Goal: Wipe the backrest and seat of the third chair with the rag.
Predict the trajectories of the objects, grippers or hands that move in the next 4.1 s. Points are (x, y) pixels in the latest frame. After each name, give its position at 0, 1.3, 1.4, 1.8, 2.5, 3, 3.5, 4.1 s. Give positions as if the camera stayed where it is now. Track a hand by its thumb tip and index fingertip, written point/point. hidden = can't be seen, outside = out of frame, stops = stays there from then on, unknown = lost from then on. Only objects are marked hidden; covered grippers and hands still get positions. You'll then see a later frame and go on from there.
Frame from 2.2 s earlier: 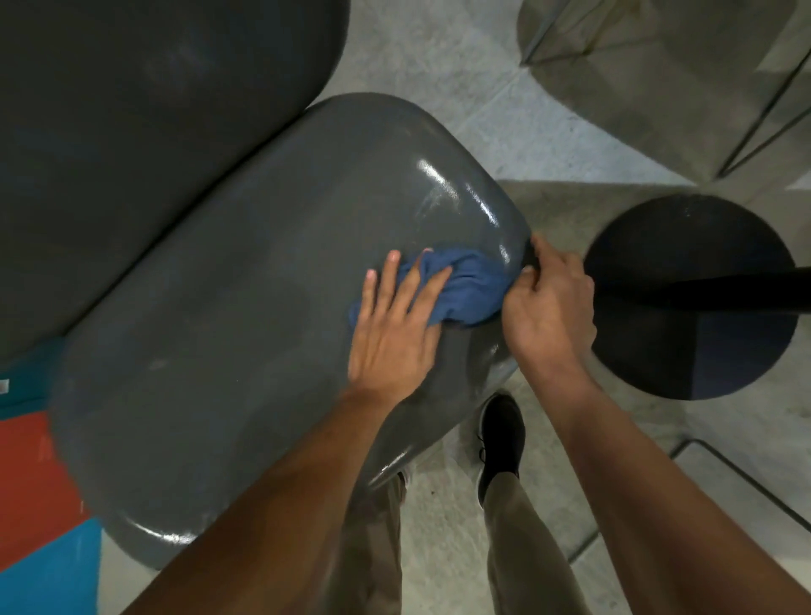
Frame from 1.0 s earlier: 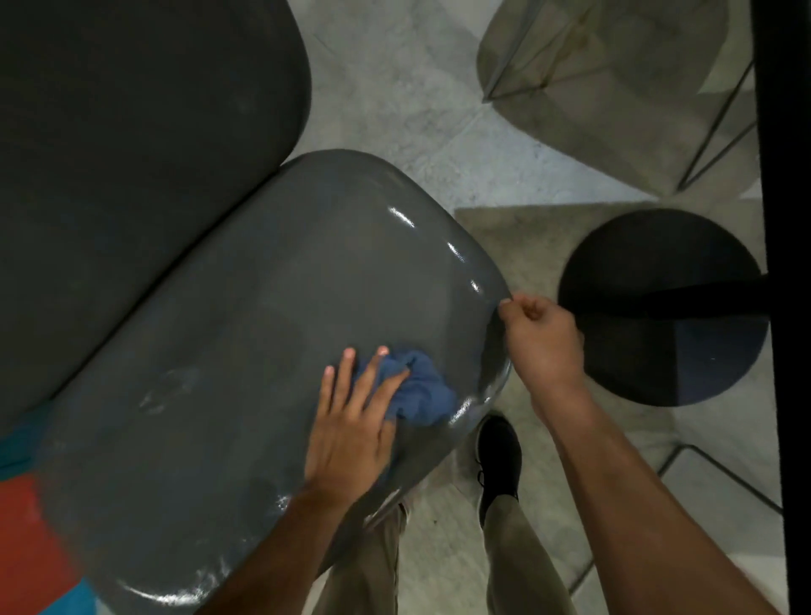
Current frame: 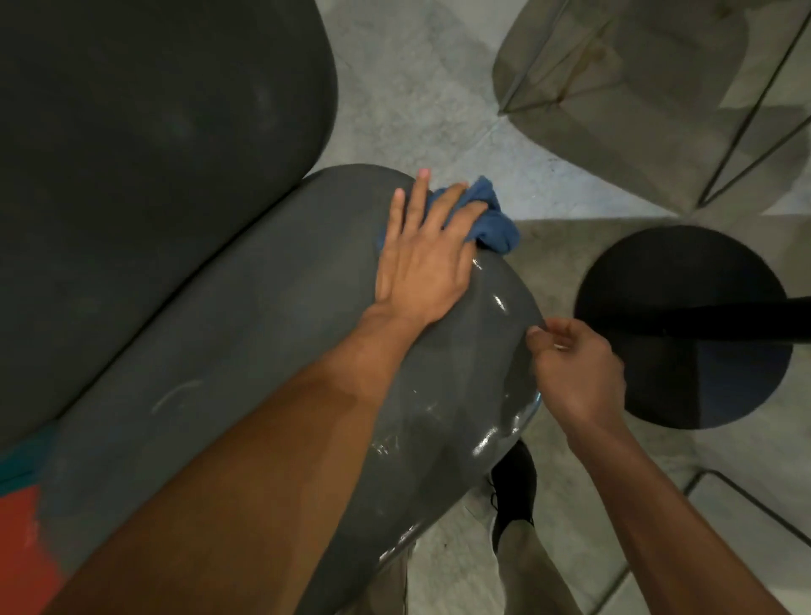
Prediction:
blue rag: (459, 221) (194, 393) (196, 359) (321, 309) (340, 393) (260, 501) (262, 487) (297, 385)
left hand: (463, 240)/(471, 206) (198, 427)/(184, 396) (210, 383)/(193, 359) (304, 343)/(309, 296) (353, 443)/(340, 386) (274, 544)/(260, 487) (276, 531)/(258, 475) (309, 419)/(300, 374)
right hand: (536, 324)/(539, 318) (450, 353)/(536, 303) (450, 353)/(536, 303) (452, 360)/(496, 290) (388, 388)/(403, 318) (374, 388)/(400, 315) (375, 391)/(398, 317) (374, 397)/(396, 316)

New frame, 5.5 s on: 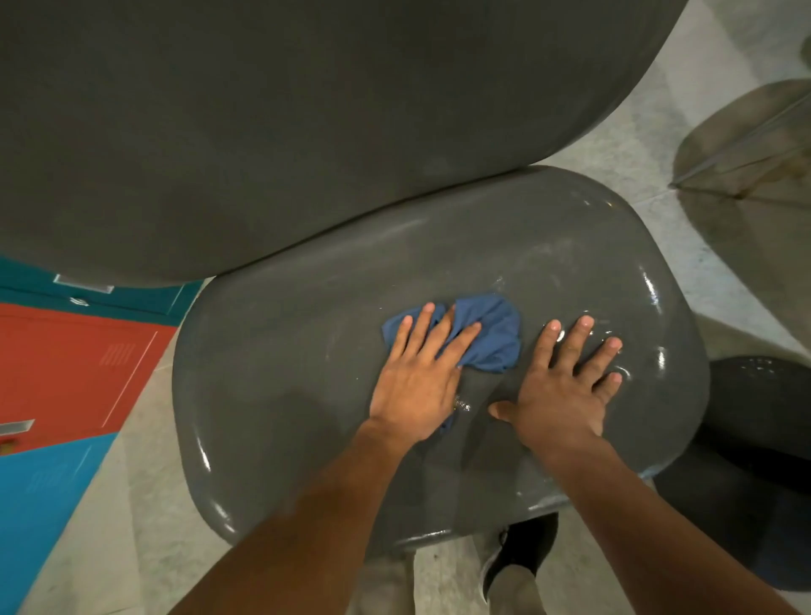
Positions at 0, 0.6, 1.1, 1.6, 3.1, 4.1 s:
blue rag: (461, 335) (443, 314) (384, 344) (401, 414) (467, 350) (554, 327)
left hand: (454, 363)/(467, 321) (452, 334)/(450, 290) (378, 366)/(381, 327) (378, 452)/(395, 402) (450, 363)/(464, 322) (554, 359)/(550, 315)
right hand: (485, 398)/(560, 320) (491, 401)/(561, 320) (491, 402)/(559, 322) (511, 419)/(561, 336) (619, 428)/(624, 395) (642, 430)/(643, 398)

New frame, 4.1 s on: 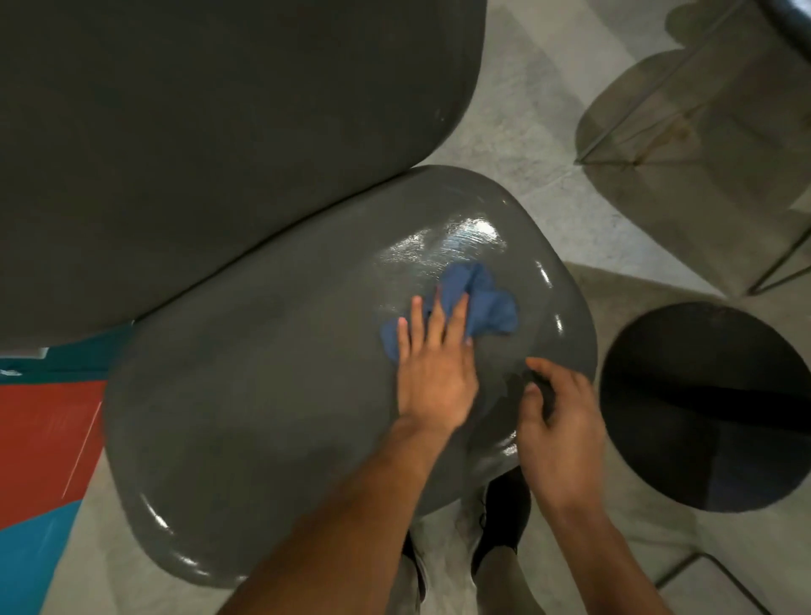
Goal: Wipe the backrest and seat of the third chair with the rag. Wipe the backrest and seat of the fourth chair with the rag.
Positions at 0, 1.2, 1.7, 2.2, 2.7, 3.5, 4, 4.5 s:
blue rag: (456, 311) (407, 483) (376, 536) outside hidden hidden hidden hidden
left hand: (461, 340)/(453, 301) (391, 492)/(391, 470) (348, 561)/(346, 493) outside unknown
right hand: (534, 389)/(531, 360) (425, 485)/(418, 465) (396, 560)/(379, 489) outside unknown

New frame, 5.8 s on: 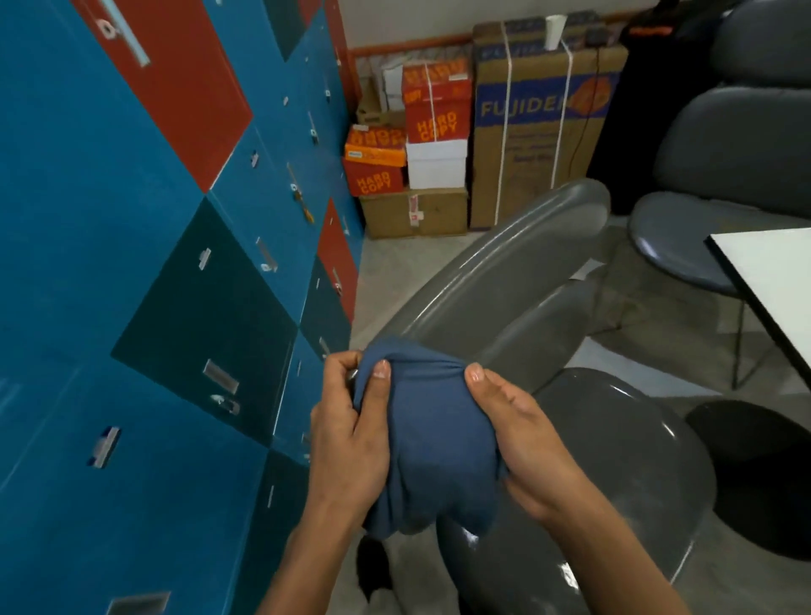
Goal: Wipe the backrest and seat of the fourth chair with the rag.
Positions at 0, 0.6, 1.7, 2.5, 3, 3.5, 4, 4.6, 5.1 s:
blue rag: (431, 437) (377, 358) (410, 311) (485, 145) (539, 109) (642, 63) (709, 26) (768, 14) outside
left hand: (383, 361)/(385, 367) (379, 282)/(382, 291) (445, 240)/(441, 249) (502, 107)/(499, 114) (550, 74)/(546, 80) (653, 29)/(649, 35) (723, 0)/(719, 5) outside outside
right hand: (470, 369)/(440, 375) (434, 318)/(420, 335) (467, 297)/(455, 307) (523, 130)/(529, 150) (575, 98)/(572, 108) (675, 53)/(673, 58) (740, 18)/(739, 19) (799, 14)/(796, 11) outside

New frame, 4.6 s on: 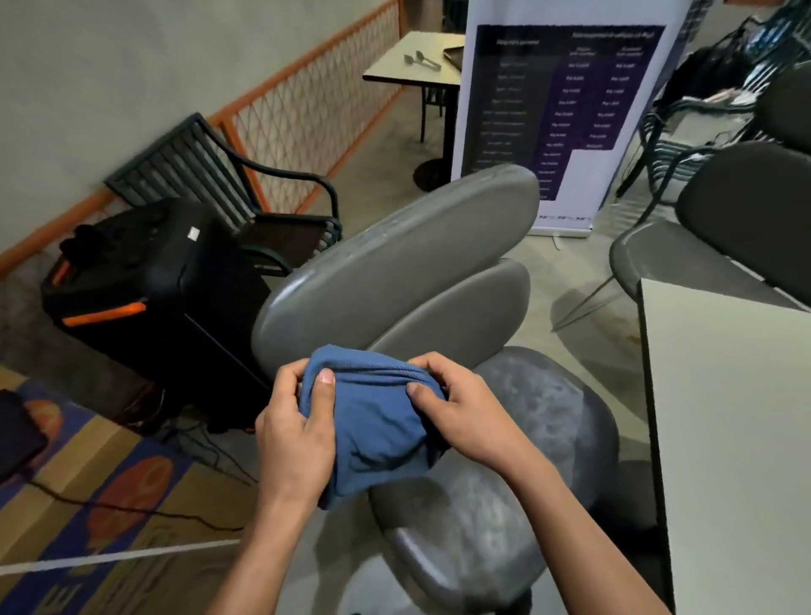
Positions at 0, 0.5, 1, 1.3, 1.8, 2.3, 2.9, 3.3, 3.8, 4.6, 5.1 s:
blue rag: (370, 416) (373, 322) (340, 278) (367, 265) (425, 233) (320, 306) (397, 248) (301, 325) (381, 247) (431, 216) (454, 211)
left hand: (326, 373)/(328, 371) (322, 277)/(314, 274) (308, 245)/(275, 222) (369, 256)/(326, 239) (442, 219)/(409, 196) (319, 292)/(277, 272) (390, 236)/(368, 213) (293, 314)/(254, 292) (406, 220)/(382, 199) (461, 197)/(430, 178) (450, 175)/(430, 143)
right hand: (413, 384)/(403, 381) (398, 284)/(396, 282) (352, 232)/(354, 222) (395, 205)/(396, 201) (445, 184)/(441, 190) (444, 185)/(441, 192) (445, 184)/(441, 190) (443, 184)/(443, 190) (443, 185)/(435, 188) (477, 161)/(465, 171) (480, 161)/(473, 152)

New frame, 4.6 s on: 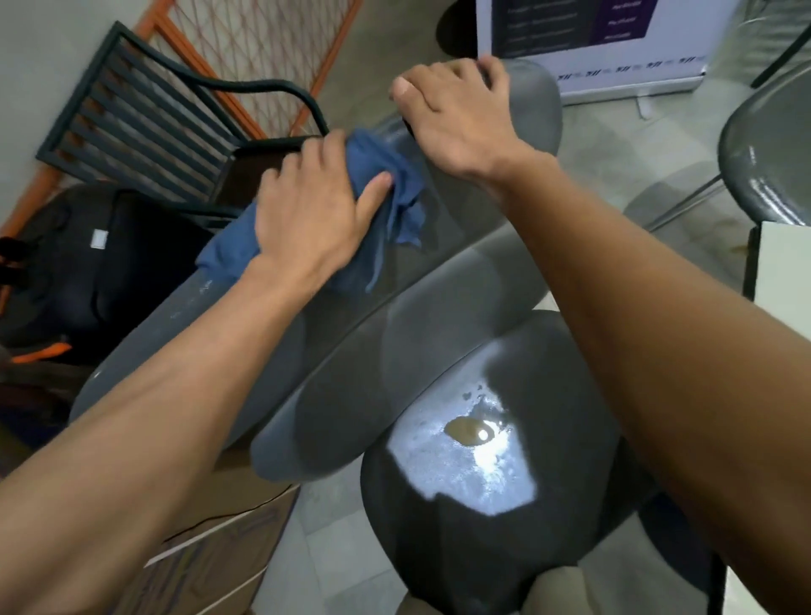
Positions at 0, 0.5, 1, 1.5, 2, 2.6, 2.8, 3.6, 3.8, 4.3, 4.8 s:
blue rag: (340, 213) (387, 186) (416, 158) (503, 120) (511, 211) (487, 222) (479, 228) (335, 273) (362, 291) (250, 405) (289, 379)
left hand: (383, 170)/(331, 135) (329, 151)/(286, 79) (219, 208)/(225, 238) (216, 205)/(218, 254) (212, 204)/(220, 256) (210, 205)/(219, 257) (210, 204)/(221, 260) (213, 210)/(234, 253) (220, 211)/(241, 235) (194, 284)/(211, 256) (123, 331)/(155, 310)
right hand: (409, 83)/(403, 99) (415, 81)/(409, 55) (337, 149)/(358, 157) (492, 47)/(489, 53) (557, 167)/(541, 166) (477, 195)/(512, 197) (475, 200)/(507, 205) (288, 269)/(329, 233) (337, 273)/(383, 254) (199, 400)/(252, 364) (255, 364)/(295, 333)

